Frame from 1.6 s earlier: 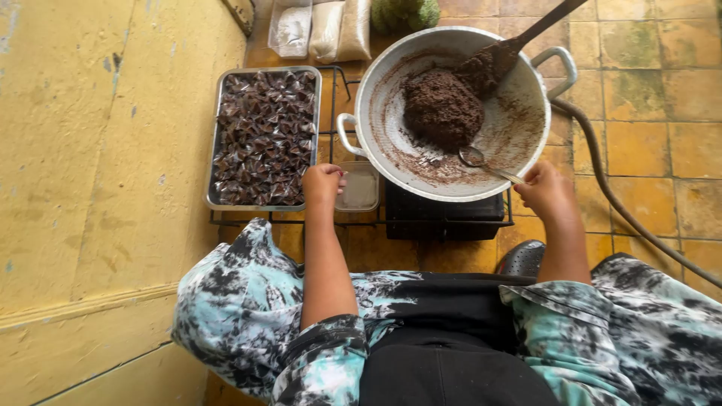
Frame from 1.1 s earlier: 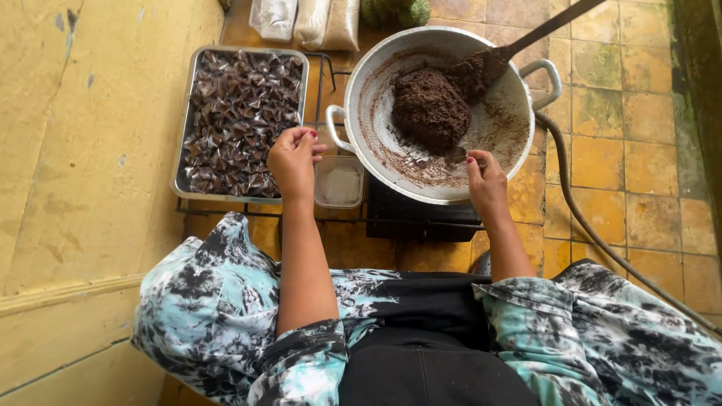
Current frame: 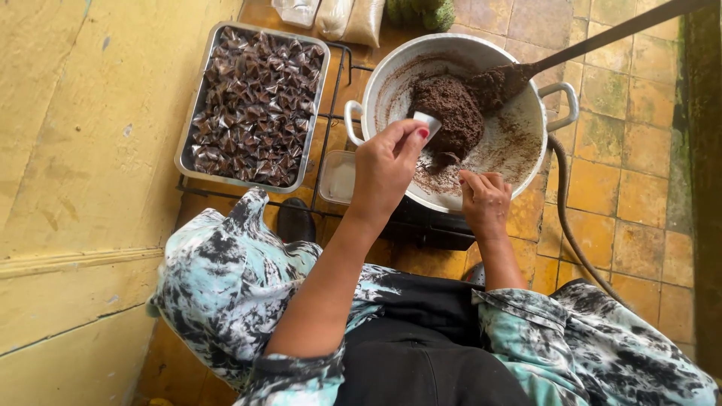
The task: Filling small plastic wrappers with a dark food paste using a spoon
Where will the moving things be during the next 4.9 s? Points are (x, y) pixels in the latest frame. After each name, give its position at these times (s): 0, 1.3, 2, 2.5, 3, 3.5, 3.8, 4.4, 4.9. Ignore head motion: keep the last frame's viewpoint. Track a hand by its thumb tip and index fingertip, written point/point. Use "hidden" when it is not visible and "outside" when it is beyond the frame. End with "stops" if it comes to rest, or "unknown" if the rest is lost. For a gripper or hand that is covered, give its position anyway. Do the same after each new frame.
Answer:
small metal spoon: (456, 165) (442, 166) (434, 165) (456, 138) (438, 142) (428, 152) (429, 153) (442, 154) (460, 146)
small clear plastic wrapper: (425, 124) (419, 159) (406, 159) (388, 153) (391, 149) (398, 149) stops
left hand: (423, 134)/(428, 129) (410, 162)/(414, 154) (394, 158)/(406, 150) (387, 156)/(390, 139) (396, 158)/(384, 128) (401, 155)/(385, 127) (400, 155)/(384, 128) (395, 157)/(378, 131) (395, 160)/(379, 132)
right hand: (463, 181)/(461, 175) (455, 179)/(454, 174) (441, 181)/(439, 177) (478, 168)/(478, 161) (453, 178)/(452, 170) (445, 182)/(444, 174) (443, 183)/(443, 175) (456, 181)/(459, 171) (469, 178)/(469, 167)

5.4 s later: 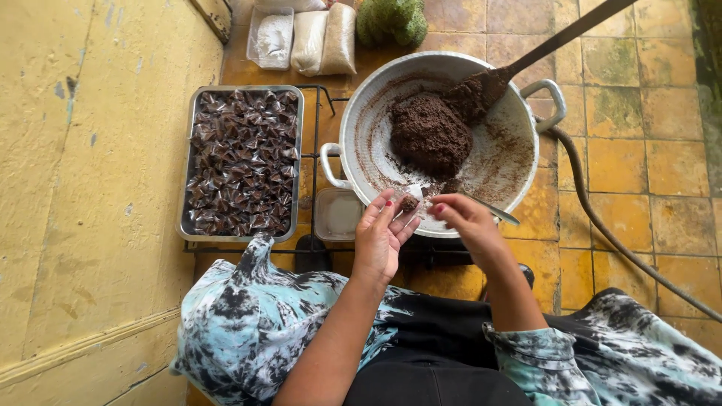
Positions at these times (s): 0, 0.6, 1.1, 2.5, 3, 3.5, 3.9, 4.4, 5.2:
small clear plastic wrapper: (410, 202) (415, 217) (424, 213) (427, 219) (435, 235) (442, 246) (448, 258) (442, 254) (431, 246)
left hand: (390, 202)/(391, 191) (401, 209)/(403, 207) (418, 225)/(422, 199) (420, 220)/(422, 207) (426, 237)/(435, 223) (432, 248)/(441, 234) (439, 262)/(447, 244) (441, 262)/(447, 237) (422, 231)/(432, 222)
right hand: (436, 209)/(431, 196) (430, 218)/(422, 203) (443, 214)/(431, 202) (444, 228)/(449, 223) (450, 237)/(436, 201) (465, 252)/(419, 205) (471, 264)/(418, 207) (454, 250)/(425, 199) (442, 235)/(437, 230)

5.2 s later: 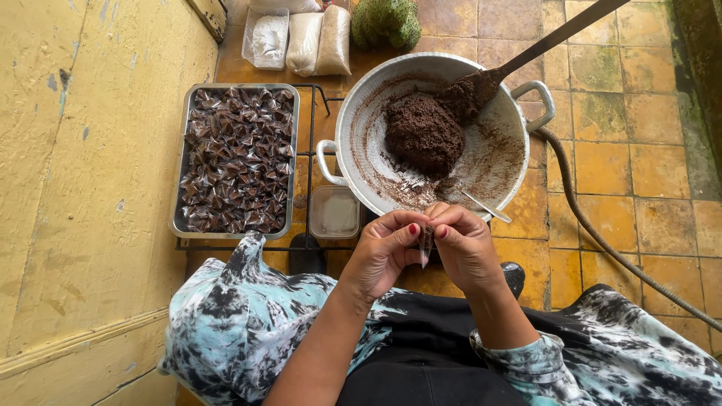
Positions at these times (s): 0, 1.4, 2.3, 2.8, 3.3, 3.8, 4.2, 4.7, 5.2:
small clear plastic wrapper: (425, 241) (430, 228) (436, 230) (433, 228) (433, 228) (334, 177) hidden hidden hidden
left hand: (417, 226)/(426, 218) (420, 224)/(424, 216) (432, 234)/(434, 225) (421, 228)/(424, 214) (427, 232)/(427, 221) (317, 182)/(327, 169) (191, 178)/(192, 178) (316, 192)/(323, 181) (344, 215)/(341, 211)
right hand: (436, 230)/(431, 226) (438, 231)/(440, 216) (447, 233)/(443, 224) (449, 220)/(441, 218) (439, 231)/(436, 225) (462, 215)/(447, 197) (460, 216)/(446, 205) (462, 205)/(456, 197) (490, 206)/(483, 200)

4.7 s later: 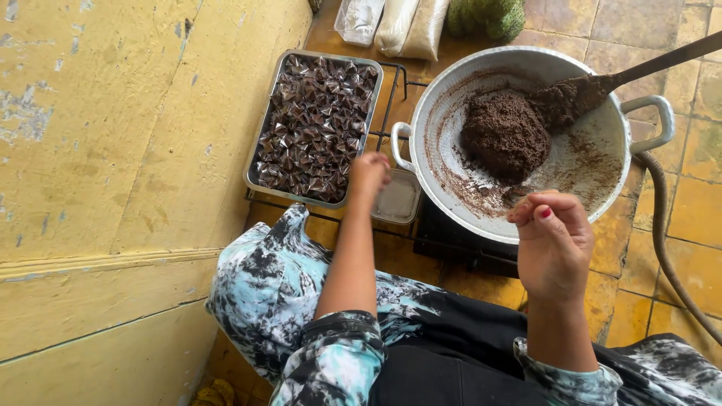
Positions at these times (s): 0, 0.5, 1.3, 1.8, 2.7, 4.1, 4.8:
small metal spoon: (519, 196) (519, 196) (519, 196) (528, 206) (518, 196) (509, 191) (506, 203)
small clear plastic wrapper: hidden hidden (392, 189) (392, 177) (454, 262) (453, 254) (461, 257)
left hand: (380, 171)/(390, 162) (400, 200)/(399, 195) (396, 194)/(395, 190) (387, 175)/(389, 166) (445, 262)/(456, 252) (443, 260)/(453, 246) (450, 265)/(462, 251)
right hand: (541, 212)/(536, 202) (573, 219)/(568, 211) (584, 225)/(590, 212) (568, 228)/(564, 217) (539, 212)/(528, 201) (515, 202)/(514, 194) (516, 204)/(513, 200)

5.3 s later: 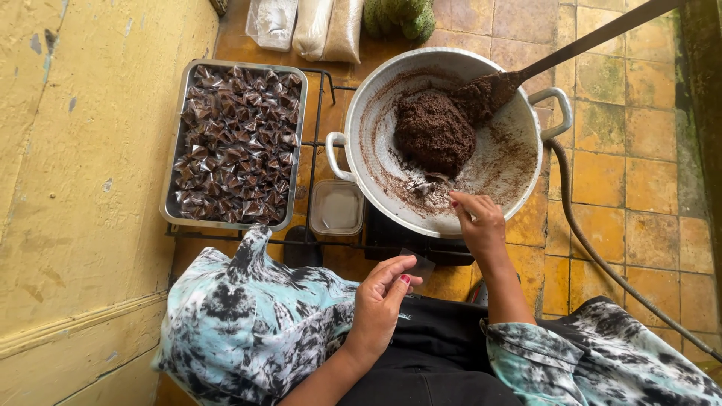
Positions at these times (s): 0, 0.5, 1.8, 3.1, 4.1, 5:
small metal spoon: (446, 189) (439, 191) (437, 198) (478, 191) (438, 206) (462, 209)
small clear plastic wrapper: (416, 266) (418, 269) (421, 273) (404, 193) stops
left hand: (408, 276)/(417, 261) (408, 277)/(418, 261) (410, 281)/(420, 264) (406, 202)/(406, 177) (401, 198)/(390, 172) (397, 202)/(380, 170)
right hand: (454, 206)/(452, 195) (448, 204)/(447, 196) (447, 210)/(443, 206) (478, 205)/(469, 181) (461, 221)/(457, 203) (479, 213)/(475, 195)

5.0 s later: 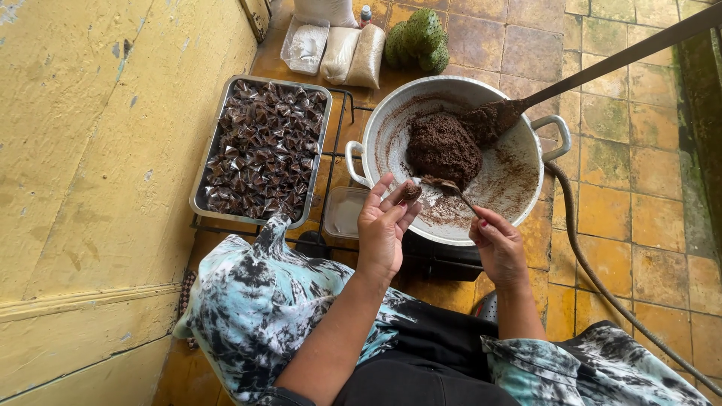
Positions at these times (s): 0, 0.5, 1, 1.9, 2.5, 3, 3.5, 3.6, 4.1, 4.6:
small metal spoon: (460, 196) (478, 211) (513, 201) stops
small clear plastic wrapper: (408, 194) (417, 208) (424, 221) (423, 225) (439, 225) (430, 224) (446, 237) (451, 244) stops
left hand: (404, 205)/(391, 177) (405, 210)/(401, 193) (409, 215)/(412, 208) (412, 218)/(417, 216) (441, 233)/(443, 213) (428, 219)/(432, 207) (428, 223)/(448, 228) (440, 237)/(451, 237) (452, 252)/(457, 234) (448, 244)/(455, 234)
right hand: (481, 224)/(477, 207) (473, 223)/(470, 215) (436, 230)/(437, 216) (436, 228)/(430, 212) (452, 228)/(450, 198) (437, 233)/(446, 227) (464, 227)/(465, 224) (467, 235)/(467, 232) (469, 231)/(462, 222) (464, 239)/(445, 217)

